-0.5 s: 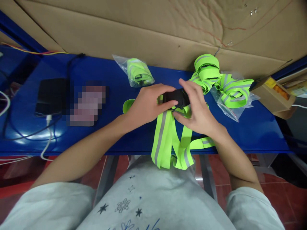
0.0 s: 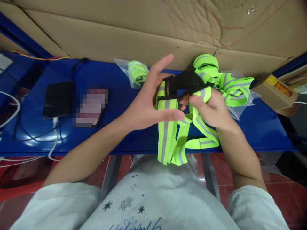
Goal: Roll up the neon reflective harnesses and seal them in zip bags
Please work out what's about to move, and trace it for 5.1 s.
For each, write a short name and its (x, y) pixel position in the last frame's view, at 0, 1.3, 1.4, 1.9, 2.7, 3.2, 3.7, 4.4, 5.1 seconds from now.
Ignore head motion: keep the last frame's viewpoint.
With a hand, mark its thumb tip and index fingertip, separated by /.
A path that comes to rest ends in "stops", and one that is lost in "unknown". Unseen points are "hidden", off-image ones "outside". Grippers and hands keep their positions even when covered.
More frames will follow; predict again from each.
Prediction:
neon reflective harness: (180, 118) (169, 111) (168, 114) (171, 113) (170, 119) (176, 116) (177, 121) (176, 124) (187, 113)
left hand: (187, 115)/(179, 61) (187, 117)/(187, 102) (185, 115)/(183, 101) (189, 122)/(186, 117) (187, 131)/(187, 129) (187, 138)/(189, 133) (177, 143)/(180, 140) (189, 139)/(190, 132) (187, 141)/(188, 137)
right hand: (188, 100)/(179, 106) (186, 95)/(169, 86) (181, 98)/(170, 87) (178, 94)/(181, 100) (166, 122)/(162, 103) (178, 93)/(180, 98) (180, 96)/(177, 98) (181, 97)/(178, 99) (189, 90)/(187, 93)

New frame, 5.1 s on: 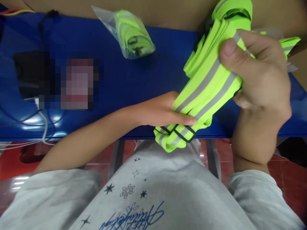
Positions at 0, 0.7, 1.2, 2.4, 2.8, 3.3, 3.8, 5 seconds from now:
neon reflective harness: (204, 89) (179, 96) (181, 86) (144, 40) (148, 42) (148, 28) (131, 10) (177, 76)
left hand: (199, 128)/(200, 122) (194, 107)/(193, 97) (196, 94)/(188, 73) (161, 35)/(140, 19) (162, 36)/(149, 22) (169, 29)/outside (142, 0)/outside (189, 89)/(177, 39)
right hand: (216, 47)/(207, 57) (174, 89)/(175, 74) (184, 60)/(188, 70) (186, 103)/(186, 108) (185, 108)/(188, 95) (188, 92)/(185, 86) (197, 86)/(188, 84) (175, 66)/(185, 60)

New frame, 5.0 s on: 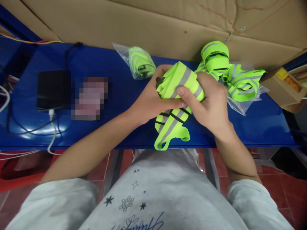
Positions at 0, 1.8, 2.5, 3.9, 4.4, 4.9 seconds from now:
neon reflective harness: (177, 96) (186, 88) (187, 91) hidden outside (232, 153)
clear zip bag: hidden hidden hidden hidden (255, 93) (218, 105)
left hand: (187, 105)/(178, 71) (172, 99)/(182, 93) (187, 106)/(185, 89) (231, 97)/(236, 94) (252, 81)/(249, 83) (211, 108)/(204, 113)
right hand: (177, 91)/(183, 85) (177, 118)/(179, 99) (219, 68)/(191, 68) unknown

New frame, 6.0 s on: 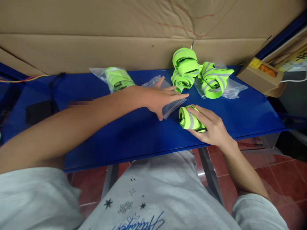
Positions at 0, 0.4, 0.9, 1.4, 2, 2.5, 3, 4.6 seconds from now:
neon reflective harness: (192, 119) (188, 122) (178, 123) (177, 123) (176, 127) (172, 125) (167, 122) (149, 122)
clear zip bag: (166, 97) (161, 108) (153, 110) (151, 112) (148, 112) (146, 111) (144, 109) (150, 119)
left hand: (173, 121)/(186, 98) (171, 134)/(184, 110) (175, 140)/(182, 110) (177, 140)/(180, 107) (173, 139)/(184, 110) (174, 135)/(185, 108) (173, 127)/(185, 104) (184, 144)/(211, 147)
right hand: (189, 128)/(188, 110) (189, 130)/(184, 117) (183, 130)/(175, 124) (177, 133)/(174, 123) (182, 135)/(182, 126) (172, 135)/(171, 122) (173, 124)/(168, 117) (166, 131)/(166, 116)

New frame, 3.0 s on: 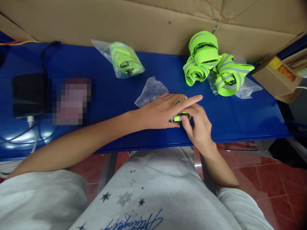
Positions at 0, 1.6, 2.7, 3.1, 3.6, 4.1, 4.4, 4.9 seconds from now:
neon reflective harness: (178, 115) (160, 113) (163, 138) (165, 126) (155, 124) (151, 117) (150, 124) (153, 123)
clear zip bag: (154, 97) (161, 109) (163, 131) (164, 119) (155, 116) (152, 108) (152, 115) (154, 116)
left hand: (182, 121)/(201, 98) (196, 140)/(228, 147) (168, 117)/(171, 93) (167, 105)/(168, 89) (166, 99)/(167, 99) (161, 96)/(160, 93) (167, 101)/(165, 102) (165, 98)/(165, 103)
right hand: (184, 118)/(181, 110) (177, 125)/(179, 108) (172, 128)/(171, 124) (179, 108)/(182, 113) (176, 119)/(175, 117) (184, 111)/(180, 102) (173, 123)/(165, 121) (179, 118)/(192, 113)

